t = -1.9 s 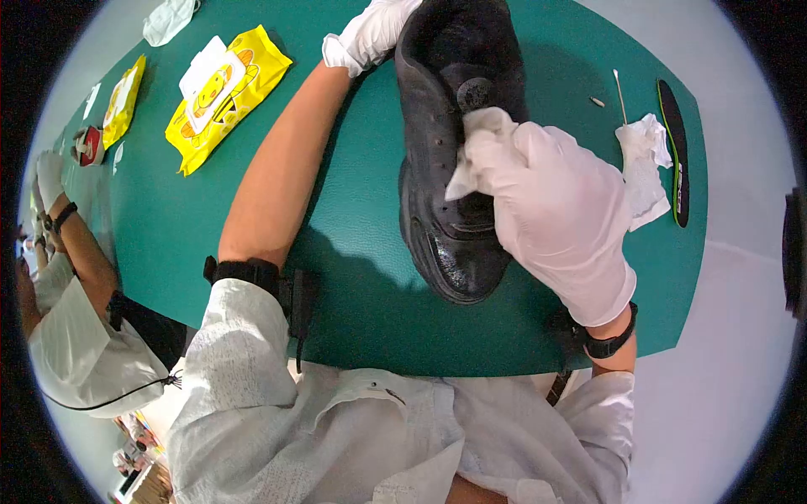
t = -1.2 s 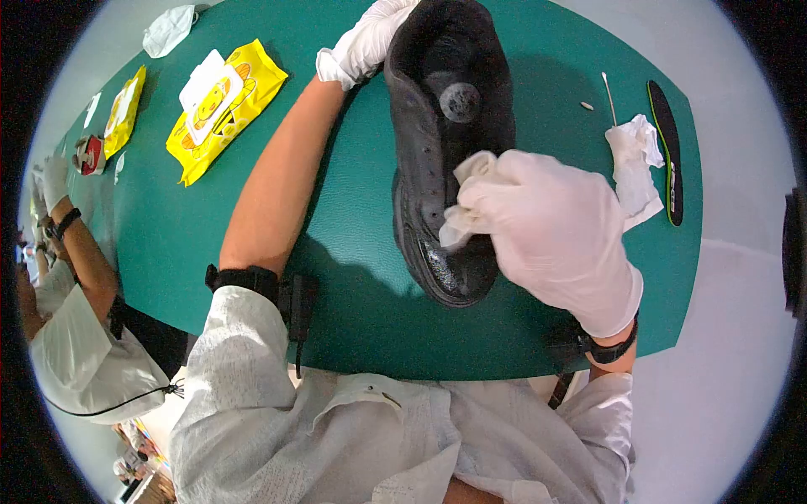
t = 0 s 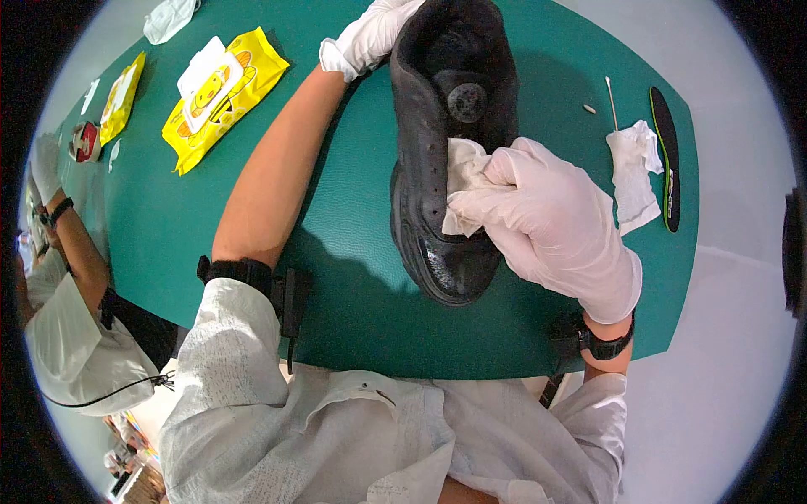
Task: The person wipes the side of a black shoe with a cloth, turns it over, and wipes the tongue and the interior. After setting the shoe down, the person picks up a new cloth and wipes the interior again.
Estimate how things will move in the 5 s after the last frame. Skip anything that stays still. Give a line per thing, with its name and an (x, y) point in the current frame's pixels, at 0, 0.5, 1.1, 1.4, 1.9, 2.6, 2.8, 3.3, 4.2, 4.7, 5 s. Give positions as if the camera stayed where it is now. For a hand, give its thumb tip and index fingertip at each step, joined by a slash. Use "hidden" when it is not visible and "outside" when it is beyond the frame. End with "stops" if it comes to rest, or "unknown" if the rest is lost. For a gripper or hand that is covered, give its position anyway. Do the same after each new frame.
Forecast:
white wet wipe: (464, 179) (517, 93) (477, 130) (475, 144) (594, 121) (476, 140) (477, 154) (605, 124) (527, 96) (483, 172) (577, 192)
right hand: (495, 215)/(469, 215) (518, 143)/(504, 111) (479, 175)/(485, 169) (487, 190)/(480, 178) (587, 175)/(551, 162) (486, 190)/(473, 172) (497, 202)/(485, 187) (643, 171)/(640, 134) (525, 160)/(499, 137) (514, 234)/(492, 220) (571, 257)/(549, 232)

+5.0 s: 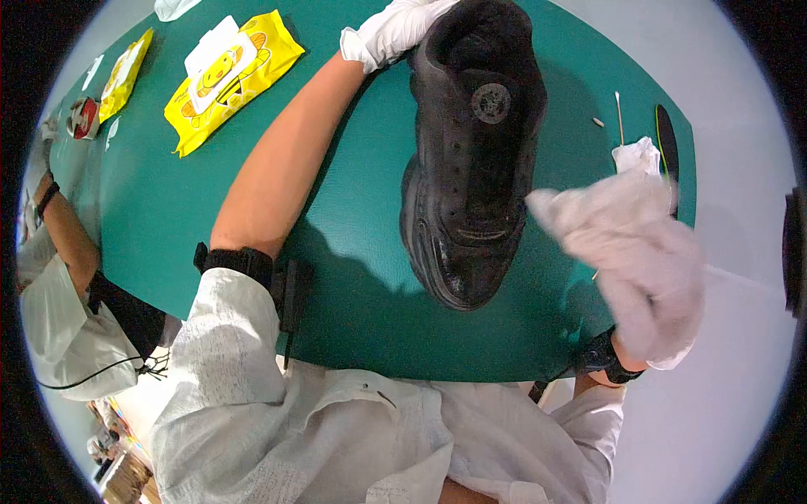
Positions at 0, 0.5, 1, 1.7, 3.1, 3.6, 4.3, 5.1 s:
white wet wipe: (593, 204) (504, 80) (531, 109) (492, 130) (474, 86) (620, 137) (540, 112) (555, 83)
left hand: (471, 7)/(476, 23) (474, 15)/(486, 18) (468, 4)/(470, 21) (474, 23)/(478, 25) (470, 13)/(473, 23) (471, 10)/(475, 24) outside/(407, 11) outside/(417, 3)
right hand: (582, 265)/(564, 241) (498, 149)/(490, 128) (541, 152)/(544, 138) (511, 189)/(493, 167) (477, 116)/(474, 97) (638, 193)/(629, 158) (548, 91)/(553, 84) (546, 76)/(560, 85)

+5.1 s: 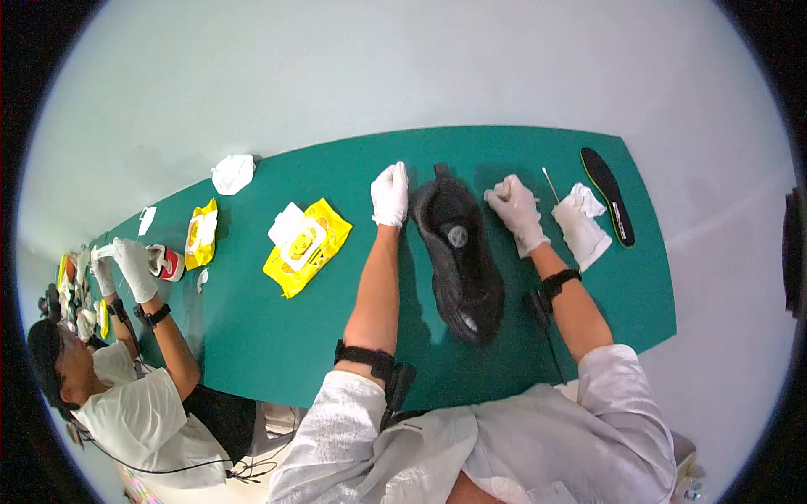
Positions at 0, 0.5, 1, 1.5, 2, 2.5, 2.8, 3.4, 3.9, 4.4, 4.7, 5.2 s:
white wet wipe: (497, 193) (492, 185) (496, 202) (497, 226) (502, 215) stops
left hand: (398, 159)/(403, 176) (414, 163)/(412, 179) (399, 174)/(401, 189) (398, 204)/(393, 208) (417, 246)/(401, 216) (395, 301)/(389, 254) (390, 303)/(392, 263) (393, 291)/(392, 249) (401, 270)/(394, 232) (401, 264)/(394, 228) stops
right hand: (489, 192)/(500, 193) (485, 194)/(486, 186) (497, 200)/(495, 201) (496, 222)/(504, 228) (580, 196)/(584, 160) (630, 273)/(644, 253) (637, 259)/(649, 247) (643, 249)/(648, 262) (655, 263)/(661, 265) unknown

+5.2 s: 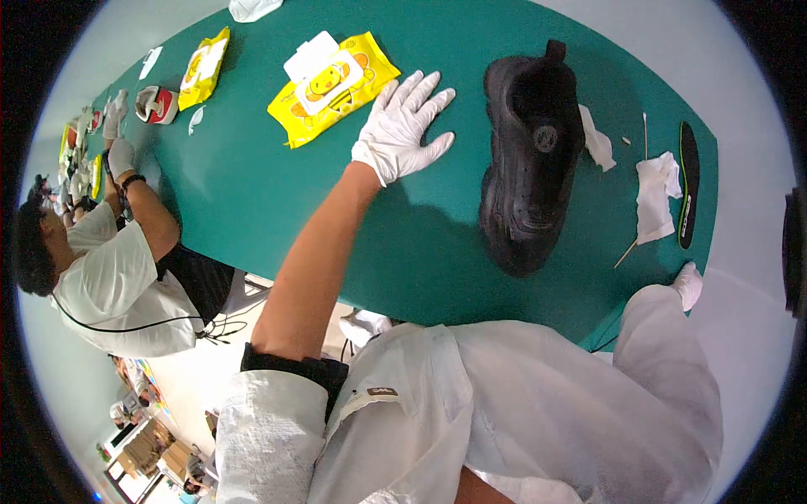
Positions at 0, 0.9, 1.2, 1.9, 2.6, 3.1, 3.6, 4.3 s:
white wet wipe: (596, 141) (596, 141) (596, 141) (596, 141) (590, 135) (605, 139) (549, 172) (543, 164)
left hand: (448, 137)/(451, 91) (439, 136)/(449, 94) (427, 118)/(433, 99) (428, 115)/(436, 102) (428, 103)/(434, 95) (477, 81)/(486, 71) (489, 88)/(495, 68) (484, 85)/(491, 70)

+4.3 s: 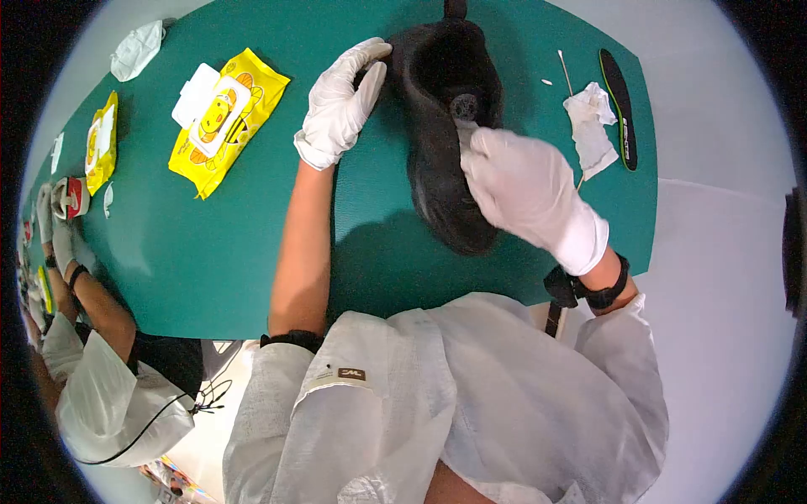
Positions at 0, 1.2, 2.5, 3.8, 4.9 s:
white wet wipe: (467, 135) (478, 178) (463, 230) (452, 216) (447, 175)
right hand: (474, 168)/(472, 160) (494, 181)/(481, 183) (489, 251)/(470, 239) (477, 233)/(456, 217) (473, 202)/(450, 180)

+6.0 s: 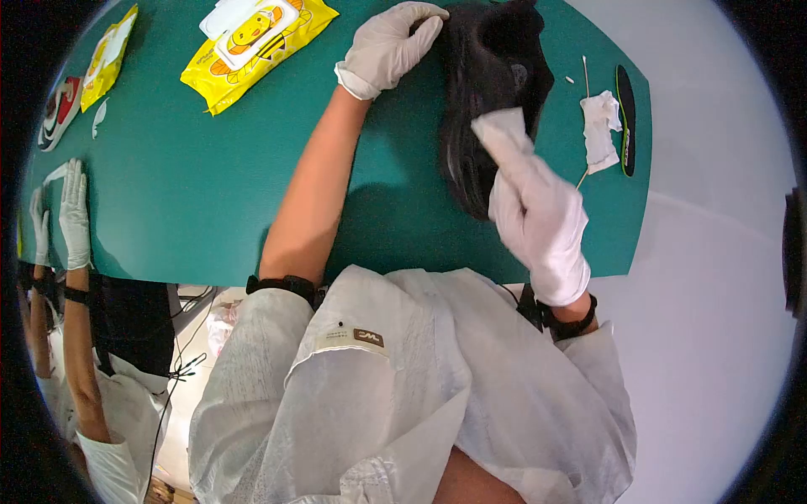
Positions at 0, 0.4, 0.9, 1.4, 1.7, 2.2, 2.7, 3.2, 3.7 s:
white wet wipe: (502, 134) (494, 126) (507, 109) (509, 68) stops
right hand: (513, 169)/(486, 129) (497, 157)/(480, 121) (505, 154)/(491, 119) (492, 94)/(485, 63) (494, 104)/(485, 79) stops

